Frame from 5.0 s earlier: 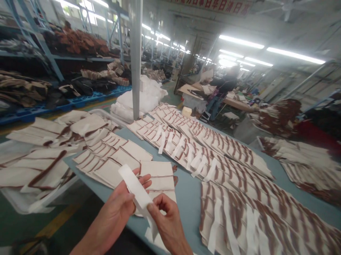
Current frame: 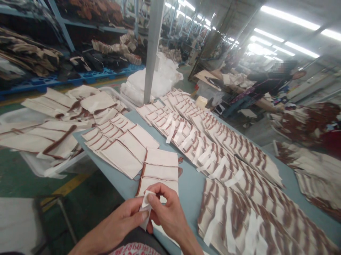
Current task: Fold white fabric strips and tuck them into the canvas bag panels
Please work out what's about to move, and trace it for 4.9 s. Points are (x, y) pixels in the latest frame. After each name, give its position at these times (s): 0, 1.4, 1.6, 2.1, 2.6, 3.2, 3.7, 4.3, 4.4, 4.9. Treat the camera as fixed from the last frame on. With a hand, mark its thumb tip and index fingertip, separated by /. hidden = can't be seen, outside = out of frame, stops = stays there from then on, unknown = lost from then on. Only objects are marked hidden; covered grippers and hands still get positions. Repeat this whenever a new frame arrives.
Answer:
white fabric strip: (147, 208) (144, 214) (144, 218) (143, 211) (156, 209) (185, 199) (183, 198) (181, 200) (182, 198) (171, 164)
cream canvas bag panel with brown lining: (161, 174) (161, 174) (161, 174) (161, 174) (161, 174) (161, 174) (162, 174) (160, 166) (151, 162) (135, 166)
left hand: (152, 212)/(156, 222) (144, 211)/(146, 216) (146, 217)/(143, 223) (143, 207)/(140, 215) (158, 205)/(150, 212) (148, 168)/(145, 165) (156, 165)/(154, 167) (160, 156)/(156, 158) (150, 161)/(146, 163) (116, 186)/(112, 195)
right hand: (148, 194)/(148, 201) (147, 211)/(143, 186) (147, 220)/(141, 188) (143, 212)/(146, 215) (154, 205)/(154, 216) (186, 196)/(183, 209) (185, 194)/(183, 208) (185, 197)/(180, 211) (185, 197)/(180, 211) (171, 161)/(164, 162)

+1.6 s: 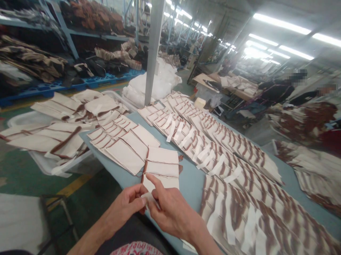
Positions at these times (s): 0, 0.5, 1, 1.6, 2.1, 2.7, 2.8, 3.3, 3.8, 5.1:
white fabric strip: (148, 200) (146, 195) (158, 194) (184, 191) (183, 190) (181, 189) (182, 186) (171, 153) (160, 150) (165, 166)
cream canvas bag panel with brown lining: (163, 169) (163, 169) (163, 169) (163, 169) (163, 170) (161, 158) (153, 154) (138, 159) (137, 170) (136, 171)
left hand: (150, 198)/(147, 206) (147, 191)/(143, 200) (160, 189)/(152, 198) (150, 165)/(147, 162) (157, 162)/(155, 164) (161, 149)/(158, 151) (152, 152)/(149, 154) (123, 174)/(119, 182) (113, 184)/(121, 181) (127, 172)/(130, 169)
right hand: (151, 203)/(144, 176) (147, 195)/(149, 200) (156, 191)/(157, 202) (185, 188)/(183, 201) (185, 186)/(183, 200) (184, 185)/(180, 199) (184, 184)/(180, 198) (171, 150)/(164, 152) (159, 148)/(154, 158) (164, 162)/(157, 166)

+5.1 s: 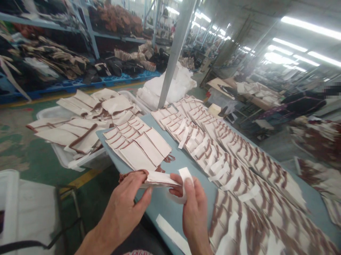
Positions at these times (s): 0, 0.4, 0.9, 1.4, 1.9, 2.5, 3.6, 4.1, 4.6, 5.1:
white fabric strip: (186, 181) (175, 184) (190, 165) (174, 171) (168, 172) (171, 173) (172, 172) (170, 173) (168, 175) (169, 177)
cream canvas bag panel with brown lining: (155, 181) (152, 182) (164, 192) (162, 197) (158, 200) (160, 199) (157, 192) (156, 194) (152, 191) (152, 191)
left hand: (148, 184)/(151, 180) (148, 181)/(150, 183) (154, 182)/(157, 188) (155, 185)/(156, 193) (149, 191)/(155, 197) (151, 189)/(153, 197) (159, 182)/(150, 192) (155, 180)/(155, 187) (155, 178)/(152, 188) (157, 174)/(152, 187)
right hand: (187, 177)/(176, 179) (179, 180)/(168, 184) (186, 166)/(187, 174) (163, 187)/(169, 178) (162, 183)/(163, 178) (162, 184)/(166, 177) (162, 179)/(165, 174) (161, 177)/(164, 174) (159, 178)/(163, 177) (158, 178)/(163, 180)

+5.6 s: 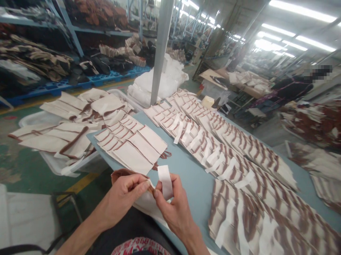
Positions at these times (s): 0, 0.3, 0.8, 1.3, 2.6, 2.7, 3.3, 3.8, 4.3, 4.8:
white fabric strip: (166, 182) (163, 187) (152, 191) (155, 190) (157, 183) (157, 183) (149, 181) (147, 180) (150, 186) (158, 185)
cream canvas bag panel with brown lining: (145, 197) (144, 193) (137, 195) (140, 195) (142, 189) (142, 190) (137, 186) (133, 182) (134, 194) (144, 187)
left hand: (150, 180)/(147, 195) (149, 180)/(142, 195) (143, 181)/(141, 196) (147, 177)/(134, 193) (147, 182)/(148, 185) (145, 182)/(147, 185) (142, 180)/(146, 182) (143, 169)/(140, 176) (142, 165)/(140, 171) (151, 176)/(149, 183)
right hand: (155, 190)/(159, 186) (157, 189)/(160, 199) (148, 188)/(153, 201) (152, 186)/(156, 199) (150, 178)/(155, 192) (151, 177)/(155, 191) (152, 173)/(152, 191) (146, 181)/(145, 193) (157, 197)/(152, 217) (153, 181)/(154, 181)

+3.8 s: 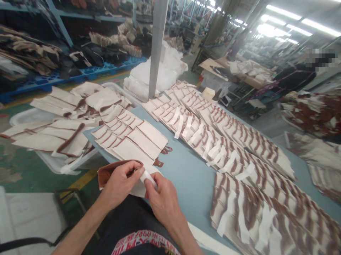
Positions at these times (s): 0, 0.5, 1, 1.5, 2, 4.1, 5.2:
white fabric strip: (149, 179) (153, 186) (162, 186) (155, 190) (155, 211) (156, 244) (158, 248)
cream canvas bag panel with brown lining: (135, 182) (137, 195) (147, 188) (143, 188) (148, 201) (144, 200) (153, 202)
left hand: (145, 168)/(142, 175) (144, 165)/(141, 170) (154, 176)/(152, 183) (156, 178)/(153, 183) (155, 181)/(156, 180) (137, 218)/(158, 211) (155, 217)/(144, 236)
right hand: (148, 180)/(148, 192) (161, 197)/(157, 216) (156, 182)/(157, 181) (159, 193)/(157, 190) (157, 192)/(159, 202) (160, 212)/(159, 213) (171, 218)/(167, 225)

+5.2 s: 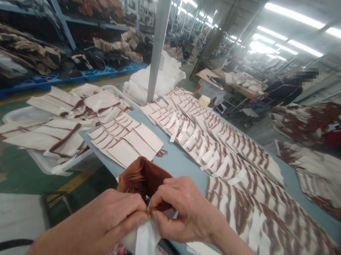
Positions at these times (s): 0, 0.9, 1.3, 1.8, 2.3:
white fabric strip: (146, 239) (138, 243) (135, 251) (148, 245) (143, 246)
cream canvas bag panel with brown lining: (144, 197) (135, 201) (137, 204) (145, 199) (139, 201)
left hand: (145, 211)/(133, 229) (136, 223)/(120, 236) (140, 233)/(120, 239) (137, 222)/(125, 238) (145, 215)/(124, 225)
right hand: (160, 211)/(155, 217) (133, 222)/(155, 224) (153, 228)/(154, 235) (147, 216)/(160, 227) (141, 226)/(161, 228)

